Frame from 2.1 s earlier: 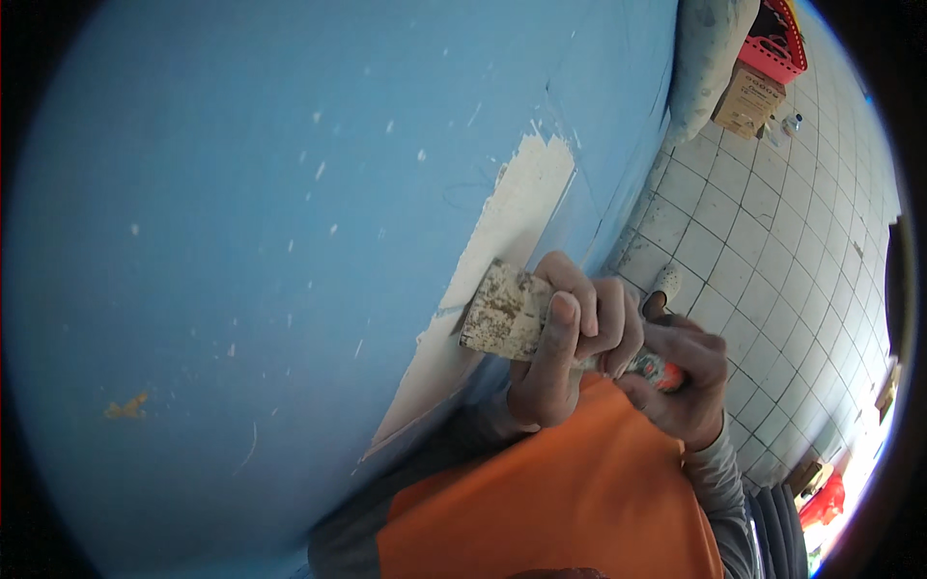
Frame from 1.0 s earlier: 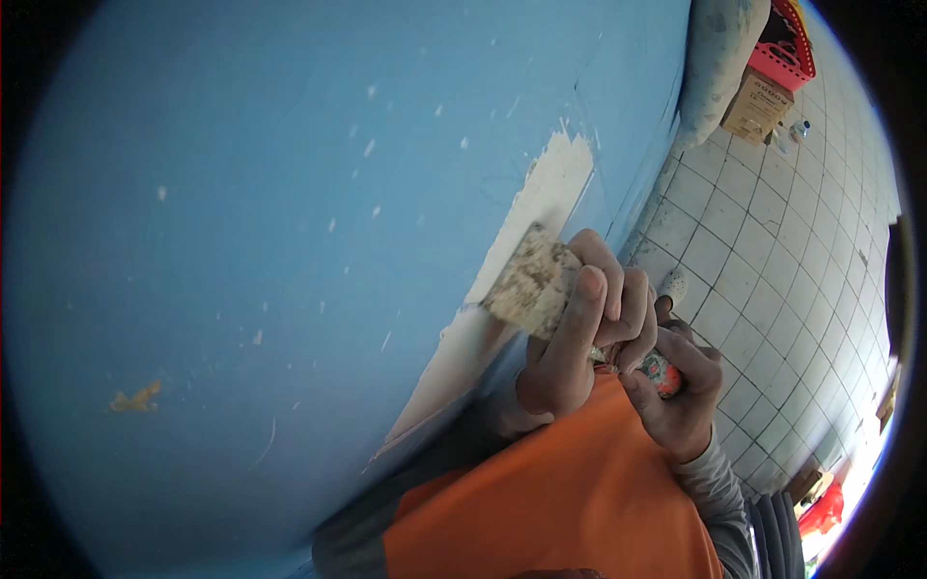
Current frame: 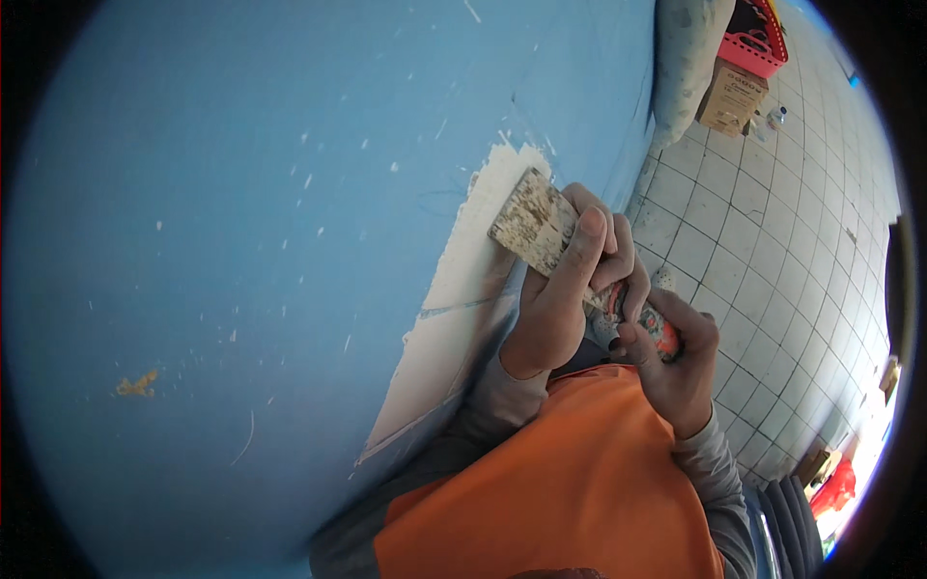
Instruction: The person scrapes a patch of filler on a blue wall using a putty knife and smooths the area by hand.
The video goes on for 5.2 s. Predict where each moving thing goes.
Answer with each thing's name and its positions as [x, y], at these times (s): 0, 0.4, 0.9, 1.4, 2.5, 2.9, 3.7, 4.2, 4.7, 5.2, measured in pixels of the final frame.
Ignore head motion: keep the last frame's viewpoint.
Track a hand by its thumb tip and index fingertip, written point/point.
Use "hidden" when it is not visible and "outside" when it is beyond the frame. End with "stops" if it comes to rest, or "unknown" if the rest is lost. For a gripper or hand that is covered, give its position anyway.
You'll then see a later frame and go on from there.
metal putty knife with orange handle: [582, 269] [583, 253] [599, 242] [609, 232] [608, 235] [605, 229] [606, 226] [610, 226] [600, 215] [607, 219]
left hand: [588, 214]/[603, 249] [591, 191]/[610, 219] [597, 185]/[623, 214] [583, 174]/[637, 178] [580, 163]/[619, 174] [584, 155]/[620, 169] [580, 142]/[625, 159] [579, 144]/[630, 164] [579, 144]/[629, 158] [574, 140]/[631, 172]
right hand: [614, 335]/[627, 302] [617, 320]/[626, 289] [632, 297]/[642, 262] [665, 273]/[646, 247] [650, 262]/[642, 257] [652, 264]/[648, 266] [662, 259]/[658, 271] [660, 260]/[656, 271] [660, 252]/[656, 262] [662, 251]/[662, 260]

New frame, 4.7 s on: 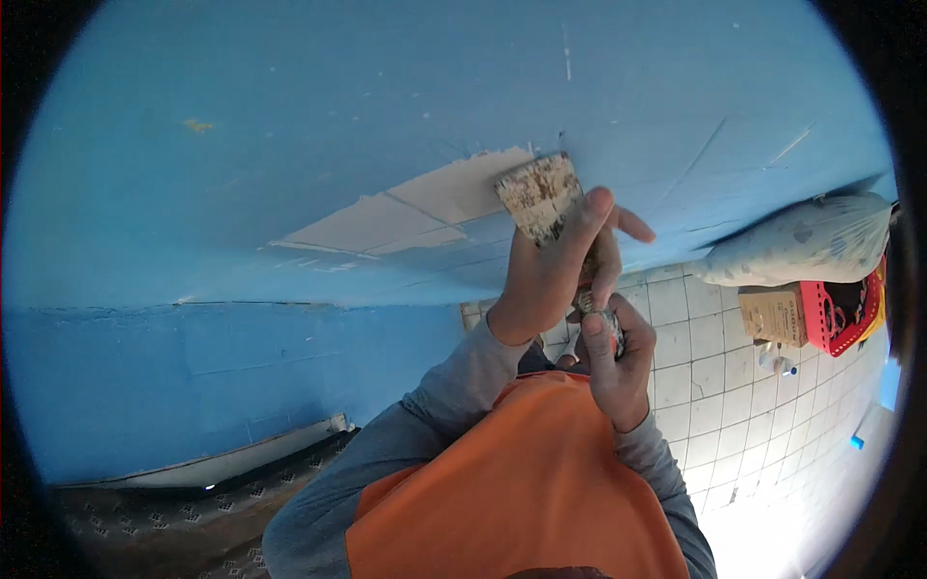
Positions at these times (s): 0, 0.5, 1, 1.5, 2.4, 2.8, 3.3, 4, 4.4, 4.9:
metal putty knife with orange handle: [568, 253] [569, 261] [562, 264] [561, 261] [549, 273] [551, 261] [558, 263] [571, 256] [561, 266] [553, 264]
left hand: [593, 201]/[623, 246] [594, 195]/[614, 255] [586, 195]/[616, 252] [578, 191]/[609, 251] [564, 196]/[595, 262] [557, 190]/[602, 251] [571, 180]/[612, 251] [576, 173]/[623, 245] [571, 172]/[612, 243] [549, 174]/[609, 242]
right hand: [581, 319]/[576, 322] [583, 320]/[581, 325] [577, 324]/[569, 334] [575, 323]/[564, 340] [566, 329]/[554, 351] [569, 325]/[555, 346] [583, 320]/[564, 343] stops

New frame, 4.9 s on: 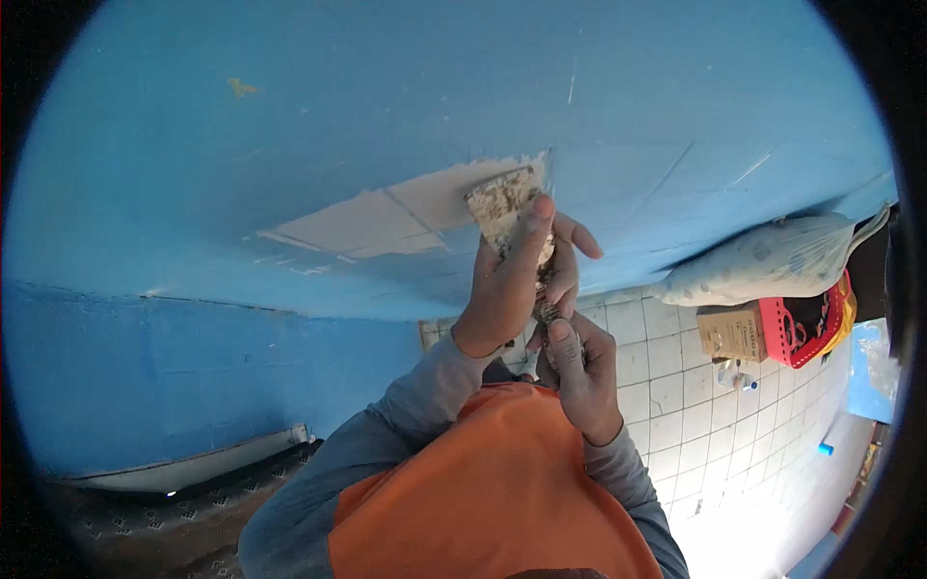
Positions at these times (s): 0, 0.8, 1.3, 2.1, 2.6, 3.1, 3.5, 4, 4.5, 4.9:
metal putty knife with orange handle: [532, 269] [538, 264] [531, 265] [544, 255] [533, 259] [509, 265] [532, 279] [692, 290] [683, 331] [610, 395]
left hand: [536, 184]/[584, 250] [535, 180]/[590, 253] [528, 178]/[584, 252] [542, 176]/[586, 246] [528, 176]/[573, 249] [496, 184]/[553, 252] [524, 238]/[554, 259] [596, 182]/[587, 135] [421, 242]/[357, 231] [447, 464]/[430, 459]
right hand: [559, 318]/[540, 343] [568, 312]/[543, 336] [556, 321]/[534, 342] [555, 318]/[536, 341] [544, 318]/[527, 341] [534, 318]/[525, 342] [561, 333]/[551, 356] [695, 325]/[667, 345] [683, 361]/[661, 377] [605, 426]/[601, 417]

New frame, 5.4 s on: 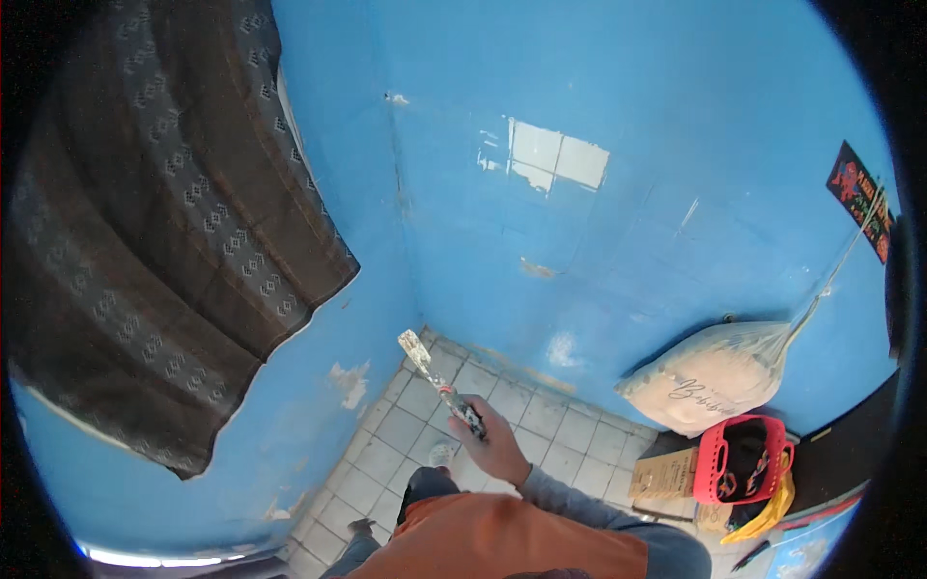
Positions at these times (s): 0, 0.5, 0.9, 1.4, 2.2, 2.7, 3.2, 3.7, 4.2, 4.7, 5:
metal putty knife with orange handle: [440, 384] [433, 430] [430, 452] [428, 471] [533, 538] [550, 428] [580, 255] [588, 216] [585, 220] stops
left hand: [366, 508]/[366, 514] [387, 500]/[385, 502] [380, 530]/[390, 526] [346, 576]/[349, 576] [330, 504]/[338, 506] [375, 416]/[379, 417] [503, 282]/[511, 257] [574, 218]/[598, 204] [577, 218]/[596, 214] stops
right hand: [454, 421]/[458, 403] [557, 536]/[567, 539] [544, 552]/[552, 546] [428, 493]/[441, 489] [528, 545]/[530, 548] [543, 427]/[551, 434] [571, 278]/[584, 270] [578, 240]/[596, 233] [572, 244]/[596, 234] [572, 240]/[597, 230] [566, 246]/[591, 237]

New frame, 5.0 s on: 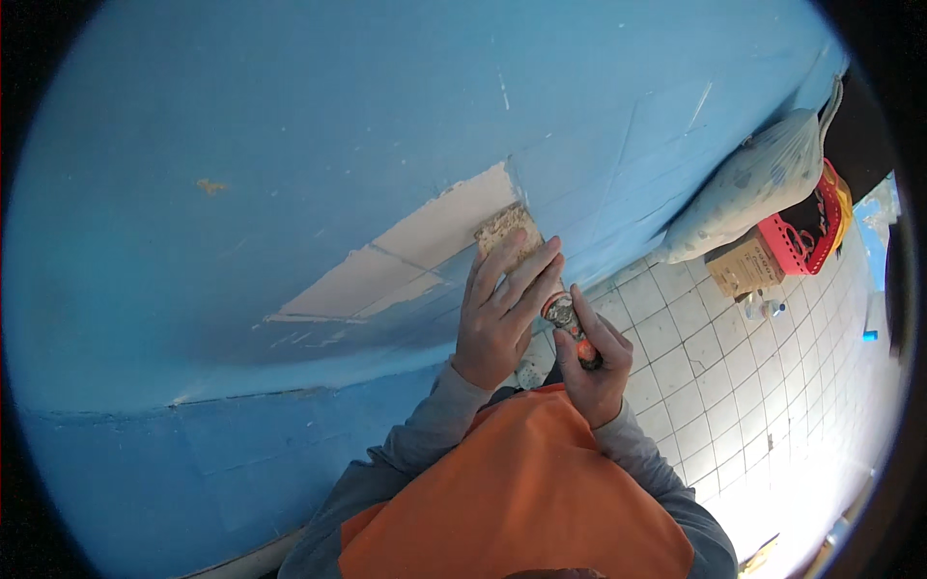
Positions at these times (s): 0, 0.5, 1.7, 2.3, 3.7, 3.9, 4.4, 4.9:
metal putty knife with orange handle: [542, 282] [541, 285] [534, 273] [538, 279] [532, 266] [539, 256] [557, 275] [582, 290]
left hand: [540, 293]/[563, 261] [545, 291]/[561, 257] [553, 283]/[564, 252] [561, 285]/[573, 264] [566, 286]/[575, 261] [571, 280]/[576, 258] [554, 289]/[571, 270] [446, 274]/[416, 259]
right hand: [557, 336]/[576, 287] [553, 331]/[571, 287] [549, 328]/[569, 279] [553, 334]/[570, 283] [551, 331]/[568, 278] [554, 322]/[570, 272] [567, 318]/[572, 291] [590, 318]/[589, 319]

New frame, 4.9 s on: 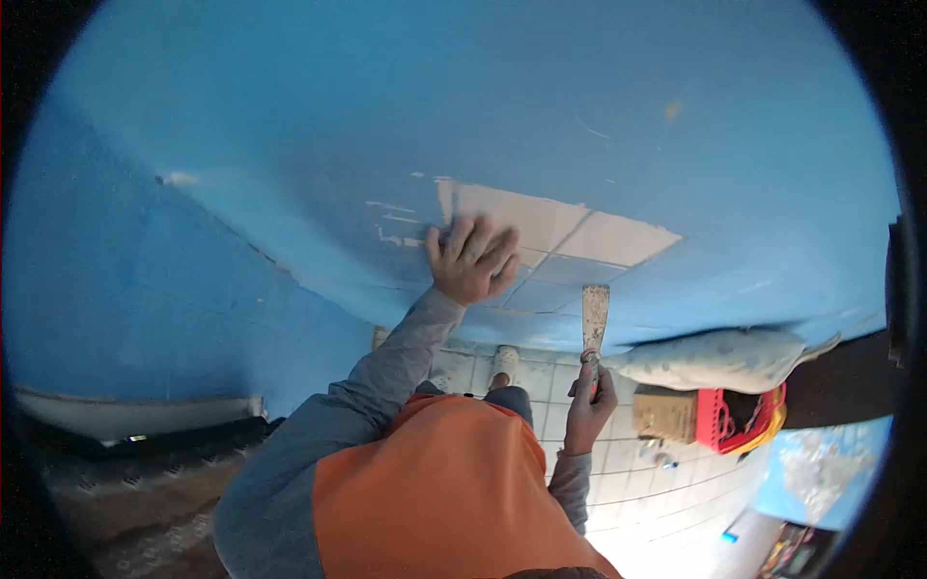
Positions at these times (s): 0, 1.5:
metal putty knife with orange handle: [592, 345] [523, 299]
left hand: [509, 261]/[502, 232] [542, 302]/[541, 261]
right hand: [586, 368]/[581, 369] [539, 351]/[548, 320]

